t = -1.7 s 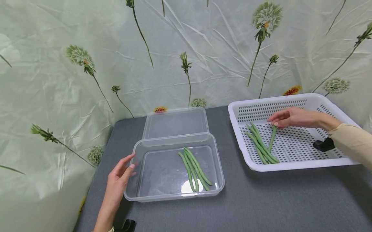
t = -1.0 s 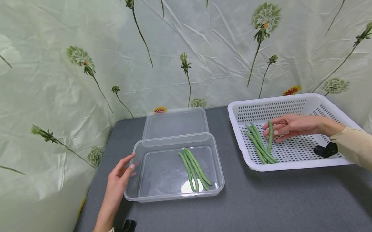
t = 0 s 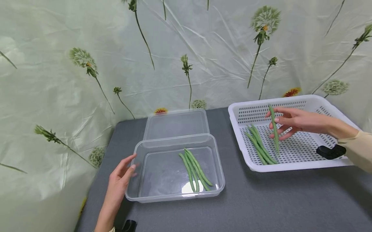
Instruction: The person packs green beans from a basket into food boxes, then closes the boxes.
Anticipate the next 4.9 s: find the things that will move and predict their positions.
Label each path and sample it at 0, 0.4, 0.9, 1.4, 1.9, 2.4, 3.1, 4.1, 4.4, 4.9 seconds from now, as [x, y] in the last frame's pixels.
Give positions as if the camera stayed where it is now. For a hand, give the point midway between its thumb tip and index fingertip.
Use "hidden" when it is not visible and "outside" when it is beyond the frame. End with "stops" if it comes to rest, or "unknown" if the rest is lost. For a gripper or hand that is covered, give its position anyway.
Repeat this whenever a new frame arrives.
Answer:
green bean: [275, 129] [278, 121] [265, 127] [236, 146] [205, 157] [193, 161] [180, 174] stops
right hand: [271, 120] [271, 110] [259, 115] [232, 135] [200, 146] [185, 155] [184, 156] [213, 162] [244, 147] [261, 131]

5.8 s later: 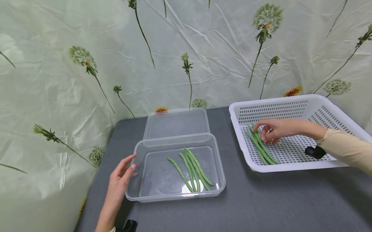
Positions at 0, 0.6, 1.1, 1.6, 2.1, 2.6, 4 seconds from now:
green bean: [263, 144] [264, 143] [266, 137] [270, 128] [269, 129] [256, 133] [194, 162]
right hand: [259, 137] [259, 140] [263, 132] [265, 123] [265, 123] [255, 127] [189, 161]

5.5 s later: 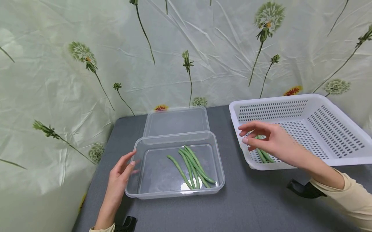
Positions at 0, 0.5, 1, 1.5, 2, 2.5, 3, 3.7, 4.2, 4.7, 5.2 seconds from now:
green bean: [260, 147] [260, 147] [260, 147] [260, 146] [262, 145] [263, 141] [268, 132] [265, 125] [254, 134] [226, 151] [202, 155]
right hand: [240, 136] [256, 136] [258, 140] [258, 145] [259, 143] [259, 138] [263, 127] [262, 119] [251, 130] [223, 149] [196, 156]

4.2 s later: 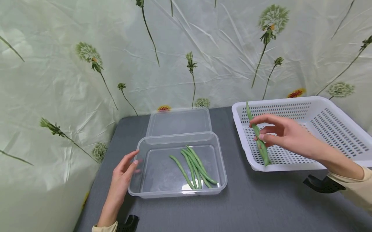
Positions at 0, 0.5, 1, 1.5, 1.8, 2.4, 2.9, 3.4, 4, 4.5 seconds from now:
green bean: [257, 135] [229, 151] [205, 155] [196, 161] [196, 164] [197, 168] [197, 172] stops
right hand: [254, 131] [226, 150] [199, 156] [189, 164] [189, 162] [195, 162] [230, 151] [253, 134] [263, 130] [259, 131]

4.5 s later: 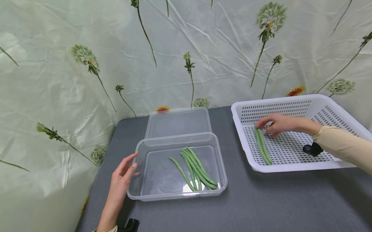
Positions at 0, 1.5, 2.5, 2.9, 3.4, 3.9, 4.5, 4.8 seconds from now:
green bean: [264, 144] [267, 140] [268, 135] [270, 128] [261, 131] [223, 148] [198, 166] [197, 166]
right hand: [259, 131] [259, 126] [264, 126] [265, 120] [257, 123] [222, 148] [189, 162] [189, 163]

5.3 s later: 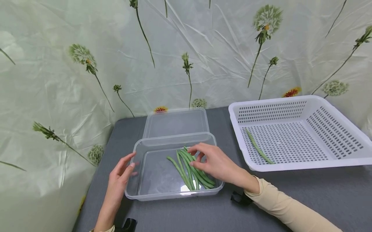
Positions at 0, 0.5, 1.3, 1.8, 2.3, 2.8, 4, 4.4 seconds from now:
green bean: [257, 148] [257, 148] [257, 148] [257, 148] [257, 148] [259, 149] [261, 141] [261, 136]
right hand: [187, 160] [203, 160] [243, 138] [251, 132] [254, 138] [253, 142] [253, 139] [255, 133]

